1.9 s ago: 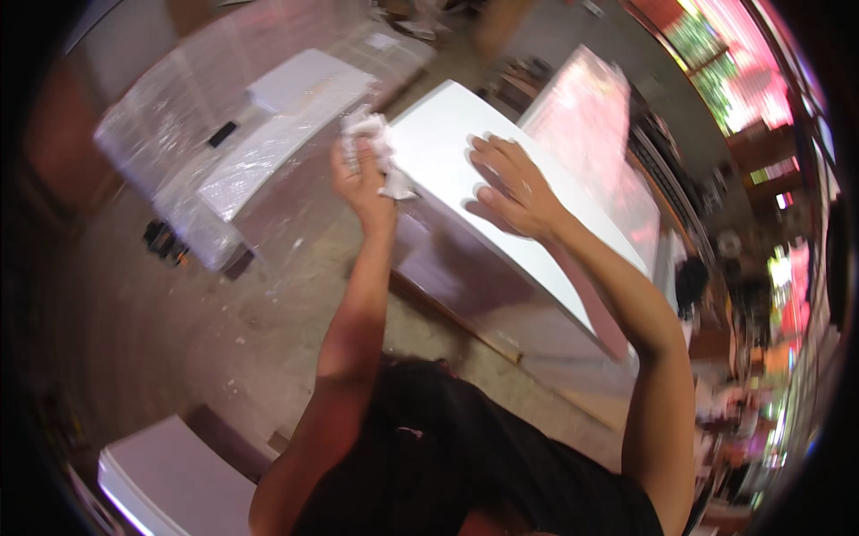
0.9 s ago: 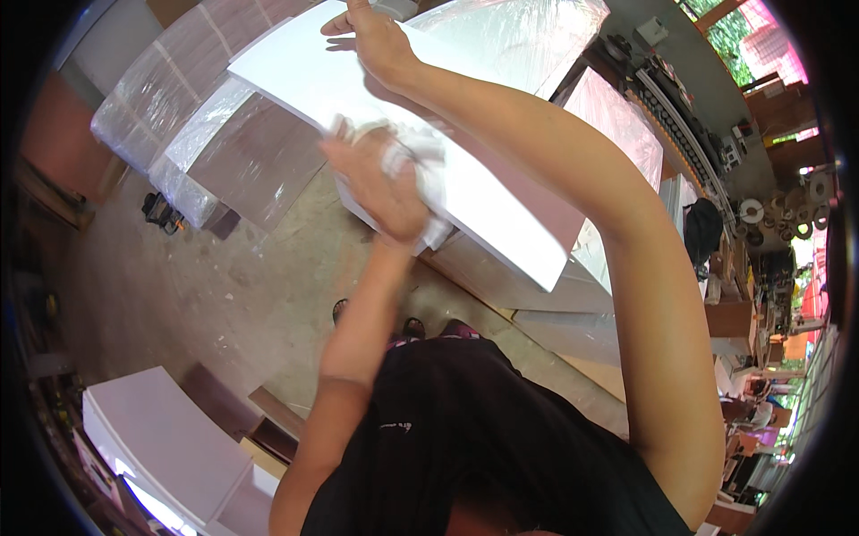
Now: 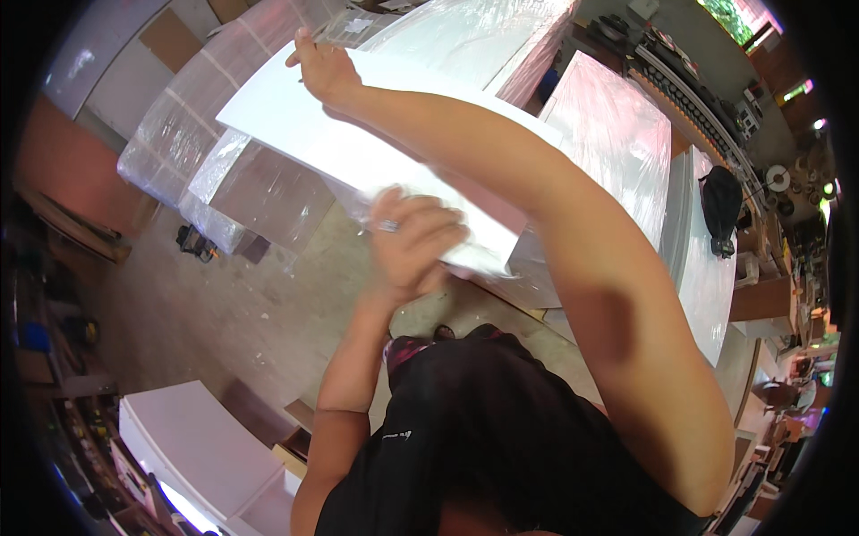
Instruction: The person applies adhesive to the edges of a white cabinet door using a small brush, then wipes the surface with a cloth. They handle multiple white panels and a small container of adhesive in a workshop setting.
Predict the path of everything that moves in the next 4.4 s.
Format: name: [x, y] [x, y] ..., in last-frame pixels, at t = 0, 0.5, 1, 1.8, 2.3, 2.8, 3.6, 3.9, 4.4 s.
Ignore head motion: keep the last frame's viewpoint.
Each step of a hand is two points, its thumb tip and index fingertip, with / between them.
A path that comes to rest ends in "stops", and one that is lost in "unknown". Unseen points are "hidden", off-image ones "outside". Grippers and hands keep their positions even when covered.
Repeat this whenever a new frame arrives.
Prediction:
white rectangular cabinet door panel: [383, 158] [379, 153] [383, 158] [392, 152] [380, 123] [365, 97] [450, 113] [481, 126] [481, 126]
white wiping cloth: [436, 234] [461, 245] [447, 241] [349, 169] [405, 131] [387, 189] [154, 148] [525, 355] [571, 199]
left hand: [463, 257]/[468, 235] [471, 267]/[487, 253] [499, 280]/[475, 247] [354, 169]/[354, 140] [427, 128]/[439, 90] [395, 226]/[437, 176] [166, 142]/[157, 125] [581, 323]/[586, 287] [599, 215]/[601, 178]
right hand: [296, 34]/[290, 71] [312, 26]/[291, 66] [319, 23]/[294, 61] [324, 5]/[298, 39] [636, 94]/[596, 73] [560, 194]/[511, 169] [534, 198]/[487, 178] [593, 255]/[589, 242] [614, 259]/[645, 242]

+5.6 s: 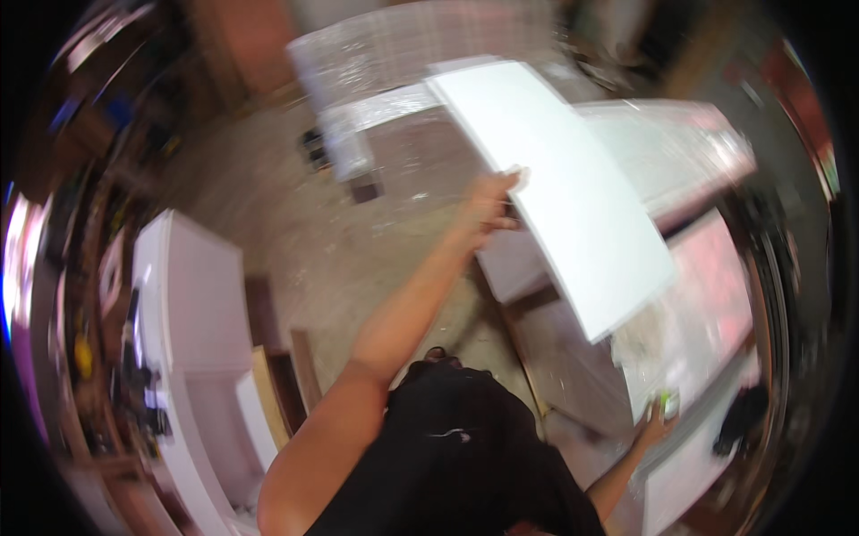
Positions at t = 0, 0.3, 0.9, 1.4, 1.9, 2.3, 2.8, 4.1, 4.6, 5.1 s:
white rectangular cabinet door panel: [564, 188] [569, 198] [665, 358] [676, 495] [742, 484] [694, 509] [663, 511] [649, 486] stops
small lime-green adhesive cup: [667, 403] [663, 420] [641, 531] outside outside outside outside outside outside outside
small wooden-handled brush: hidden hidden [648, 528] outside hidden hidden hidden outside outside outside
left hand: [525, 174]/[526, 179] [494, 164]/[503, 168] [564, 290]/[585, 270] [648, 484]/[647, 484] [751, 496]/[762, 474] [691, 518]/[697, 512] [651, 520]/[657, 519] outside outside outside
right hand: [657, 405]/[673, 407] [648, 419]/[665, 427] [630, 522]/[637, 533] outside outside outside outside outside outside outside

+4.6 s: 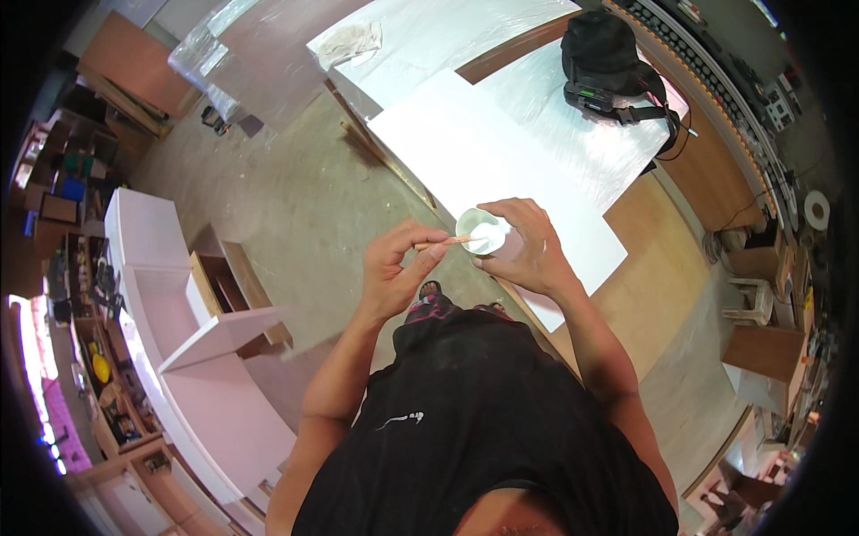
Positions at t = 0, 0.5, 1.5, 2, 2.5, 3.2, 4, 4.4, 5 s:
small lime-green adhesive cup: [483, 232] [484, 226] [453, 213] [445, 198] [430, 194] [527, 199] [548, 217] stops
small wooden-handled brush: [450, 241] [430, 251] [389, 208] [388, 193] [382, 185] [355, 148] [379, 150] [365, 138] [370, 138]
left hand: [441, 249]/[443, 240] [415, 265]/[412, 255] [364, 195]/[369, 206] [362, 184]/[367, 187] [360, 171]/[363, 180] [350, 162]/[349, 160] [368, 155]/[372, 151] [357, 146]/[360, 142] [358, 145]/[361, 140]
right hand: [484, 262]/[485, 211] [489, 255]/[484, 208] [453, 237]/[459, 193] [439, 227]/[449, 183] [423, 220]/[433, 177] [504, 217]/[532, 188] [526, 228]/[556, 203] stops

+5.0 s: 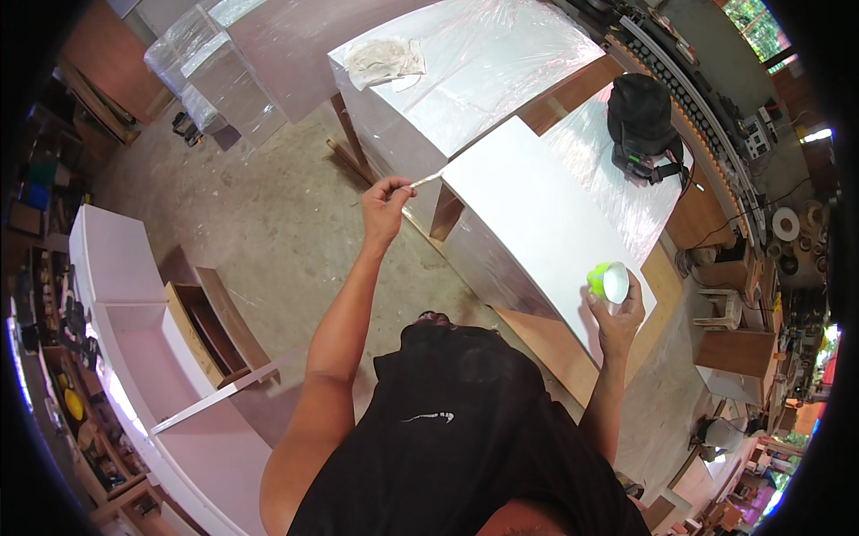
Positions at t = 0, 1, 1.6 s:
small wooden-handled brush: [419, 182] [444, 208] [492, 275]
left hand: [404, 188]/[407, 183] [439, 226]/[436, 224] [475, 277]/[472, 272]

